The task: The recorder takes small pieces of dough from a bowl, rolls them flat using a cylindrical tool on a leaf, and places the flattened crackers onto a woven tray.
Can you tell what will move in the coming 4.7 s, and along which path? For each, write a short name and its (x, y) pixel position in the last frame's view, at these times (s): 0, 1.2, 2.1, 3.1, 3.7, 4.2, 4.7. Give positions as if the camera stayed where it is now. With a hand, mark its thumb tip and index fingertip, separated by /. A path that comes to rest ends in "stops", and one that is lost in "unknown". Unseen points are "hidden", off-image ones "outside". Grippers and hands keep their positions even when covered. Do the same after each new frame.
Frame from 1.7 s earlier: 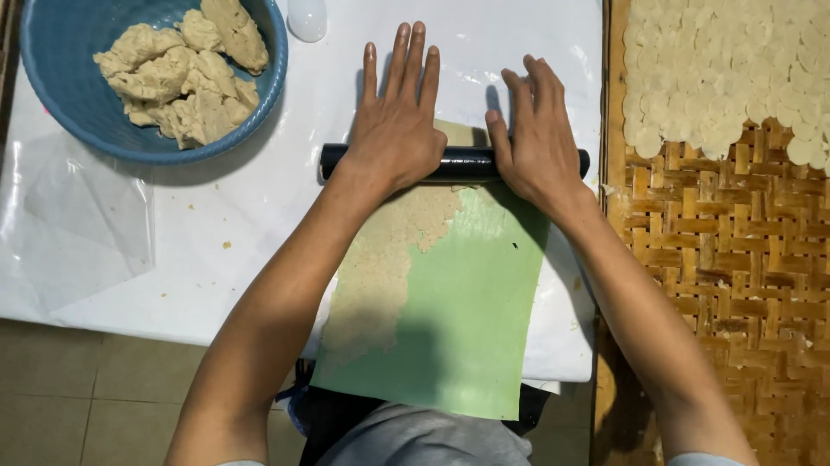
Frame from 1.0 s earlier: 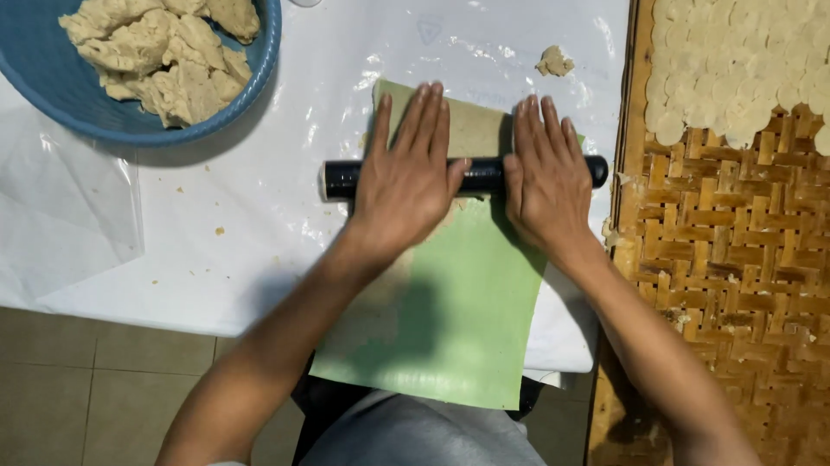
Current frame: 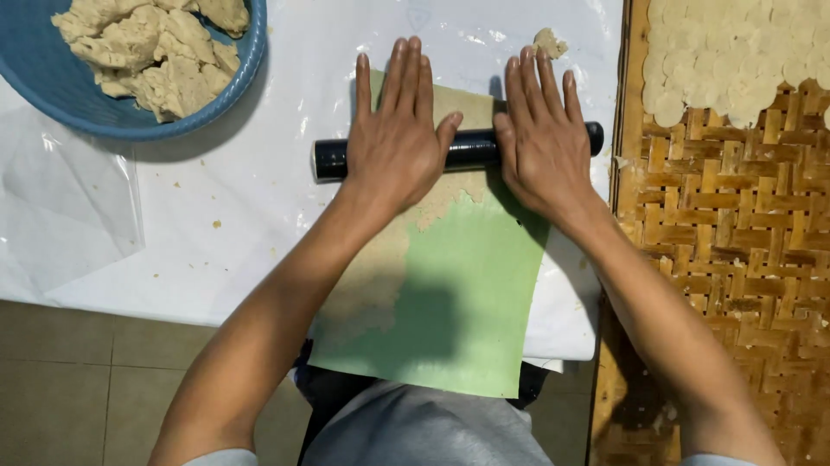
black rolling pin: (458, 150) (458, 146) (464, 135) (474, 132) (466, 121) (474, 158) (467, 156)
green leaf sheet with flattened dough: (444, 238) (444, 238) (444, 238) (444, 238) (476, 201) (470, 181) (470, 181)
tiny dough pinch: hidden hidden hidden (426, 207) (443, 184) hidden hidden
left hand: (458, 114)/(419, 59) (465, 104)/(438, 40) (464, 75)/(434, 12) (471, 79)/(442, 19) (441, 117)/(424, 56) (412, 176)/(429, 131) (431, 131)/(394, 64)
right hand: (499, 118)/(517, 61) (549, 83)/(565, 38) (543, 80)/(549, 79) (448, 236)/(424, 206) (526, 332)/(479, 300) (502, 133)/(511, 88) (489, 112)/(509, 44)

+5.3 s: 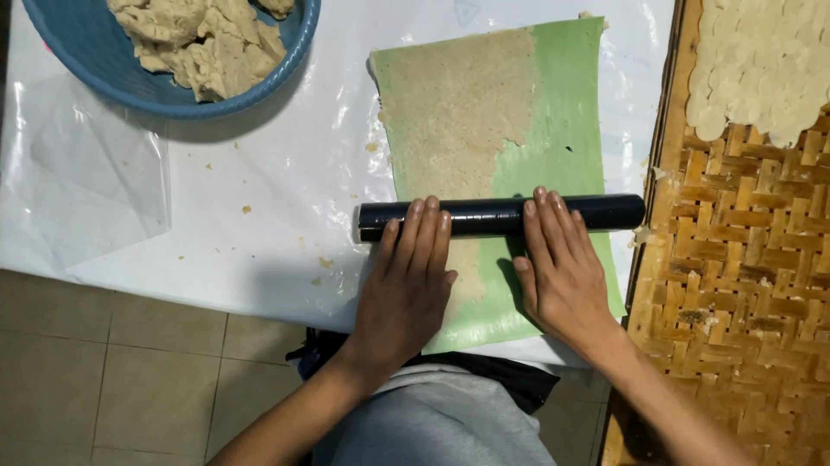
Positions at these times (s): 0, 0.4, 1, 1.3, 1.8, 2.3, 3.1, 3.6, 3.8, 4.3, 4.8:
black rolling pin: (501, 216) (500, 174) (498, 215) (482, 196) (497, 250) (506, 261) (411, 88) (398, 99) (398, 100) (439, 107) (465, 158)
green leaf sheet with flattened dough: (499, 180) (499, 180) (499, 180) (499, 180) (499, 180) (490, 198) (452, 221) stops
small dough lump: (593, 18) (593, 18) (593, 18) (593, 18) (593, 18) (593, 18) (597, 29) (539, 144) (537, 150) (452, 164) hidden
left hand: (454, 267)/(448, 209) (470, 180)/(435, 115) (424, 233)/(432, 189) (437, 231)/(415, 180) (466, 321)/(442, 265) (452, 274)/(461, 243) (371, 194)/(339, 160) (368, 194)/(333, 164) (369, 196)/(336, 164) (386, 196)/(358, 156) (417, 184)/(433, 139)
right hand: (514, 256)/(523, 201) (512, 163)/(524, 104) (516, 233)/(508, 188) (467, 153)/(466, 113) (494, 291)/(508, 227) (519, 331)/(502, 319) (599, 30)/(591, 18) (582, 109)/(573, 96) (538, 143)/(538, 129) (474, 164)/(462, 162) (501, 106)/(510, 62)

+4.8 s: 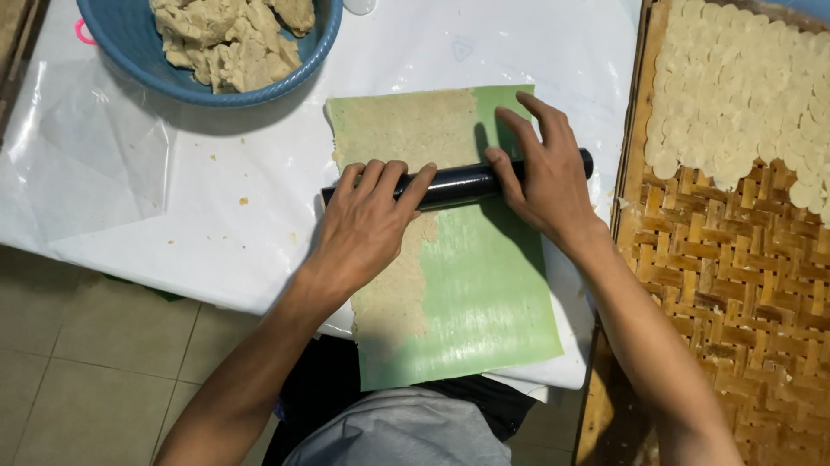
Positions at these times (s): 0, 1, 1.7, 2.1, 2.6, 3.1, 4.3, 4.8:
black rolling pin: (458, 185) (461, 227) (465, 202) (462, 257) (477, 191) (480, 196) (485, 202) (487, 205)
left hand: (412, 206)/(431, 166) (433, 279)/(425, 220) (456, 217)/(421, 155) (439, 270)/(433, 228) (452, 199)/(448, 172) (431, 212)/(449, 186) (446, 207)/(450, 188) (441, 212)/(443, 200)
right hand: (492, 144)/(501, 109) (500, 236)/(511, 187) (505, 186)/(518, 133) (470, 379)/(478, 280) (410, 291)/(406, 240) (299, 63)/outside (223, 24)/outside (221, 16)/outside

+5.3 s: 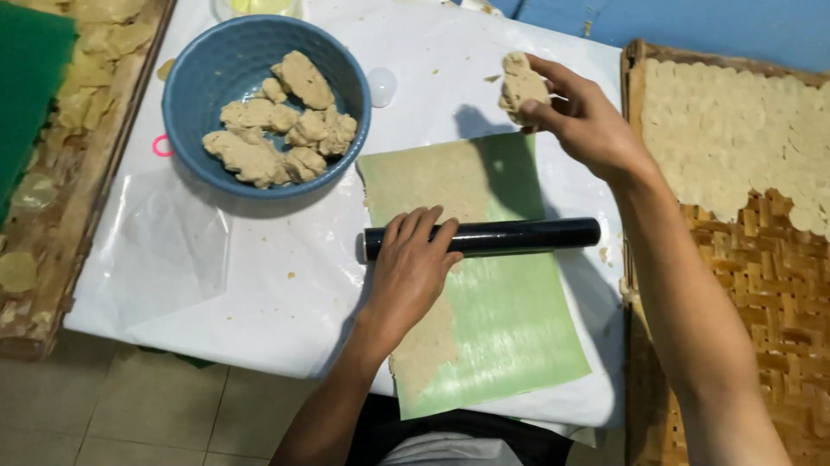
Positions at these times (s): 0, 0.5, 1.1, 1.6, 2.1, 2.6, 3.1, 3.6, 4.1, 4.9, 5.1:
black rolling pin: (481, 238) (479, 245) (474, 239) (439, 188) (443, 209) (463, 238) (465, 240) (465, 243) (470, 253) (473, 304) (476, 290)
large oblong dough chunk: (521, 89) (560, 164) (555, 172) (545, 172) stops
tiny dough pinch: hidden hidden hidden (476, 250) (450, 252) hidden hidden hidden hidden hidden hidden
left hand: (458, 254)/(452, 223) (456, 262)/(454, 229) (441, 261)/(448, 224) (406, 229)/(394, 195) (412, 243)/(402, 208) (436, 260)/(438, 227) (453, 234)/(424, 198) (452, 235)/(420, 197) (453, 272)/(431, 228) (449, 362)/(451, 332) (444, 300)/(425, 251)
right hand: (522, 108)/(526, 58) (578, 170)/(585, 161) (590, 184)/(578, 171) (475, 252)/(475, 238) (455, 265)/(450, 254) (489, 271)/(474, 256) (461, 194)/(474, 148) (460, 205)/(474, 163) (479, 238)/(487, 198) (500, 342)/(492, 301) (495, 299)/(495, 283)

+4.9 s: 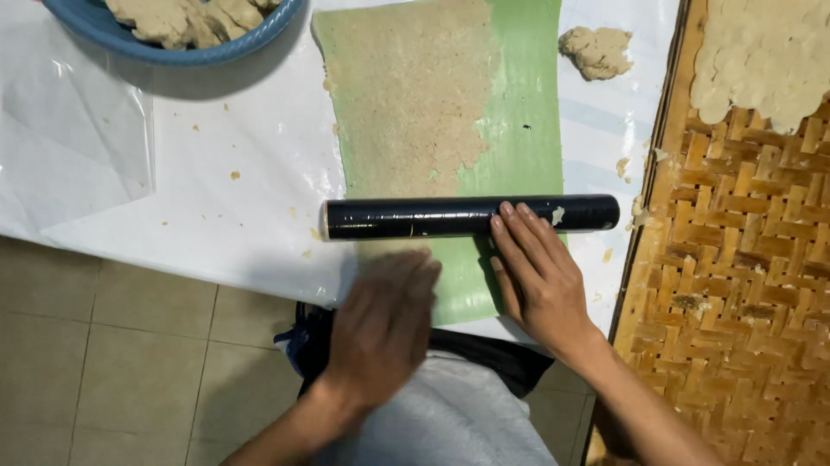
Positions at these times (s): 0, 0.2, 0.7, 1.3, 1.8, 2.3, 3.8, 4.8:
black rolling pin: (471, 216) (477, 207) (480, 167) (480, 165) (489, 250) (449, 159) (467, 248) (469, 239)
green leaf sheet with flattened dough: (454, 158) (454, 158) (454, 158) (454, 158) (454, 158) (477, 140) (480, 124) (480, 124)
large oblong dough chunk: (597, 52) (597, 52) (597, 52) (597, 52) (597, 52) (597, 52) (597, 52) (619, 23)
left hand: (431, 294)/(437, 264) (435, 215)/(415, 152) (452, 99)/(408, 18) (447, 123)/(408, 57) (436, 289)/(440, 240) (389, 174)/(398, 131) (435, 298)/(406, 253) (447, 264)/(459, 232)
right hand: (495, 261)/(495, 217) (498, 217)/(503, 196) (494, 125)/(517, 57) (489, 144)/(505, 77) (500, 282)/(515, 249) (462, 304)/(462, 273) (491, 283)/(497, 241) (632, 10)/(629, 9)

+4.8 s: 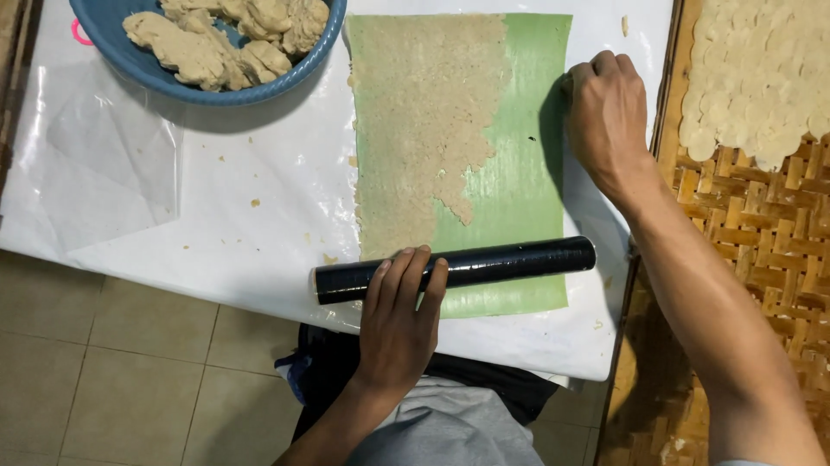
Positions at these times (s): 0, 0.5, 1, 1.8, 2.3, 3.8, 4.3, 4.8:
black rolling pin: (453, 268) (450, 269) (453, 268) (452, 260) (434, 177) (437, 149) stops
large oblong dough chunk: (571, 85) (587, 99) (575, 101) (575, 101) (575, 101) (587, 89) (578, 89) (581, 85)
left hand: (433, 293)/(443, 261) (436, 290)/(440, 257) (436, 287)/(441, 254) (448, 267)/(441, 236) (438, 195)/(407, 139) (442, 114)/(407, 61) stops
right hand: (582, 76)/(580, 75) (606, 67)/(603, 52) (454, 181)/(451, 169) (487, 200)/(459, 182) (465, 143)/(462, 84) (598, 79)/(609, 65) (589, 80)/(590, 86) (584, 83)/(578, 63)

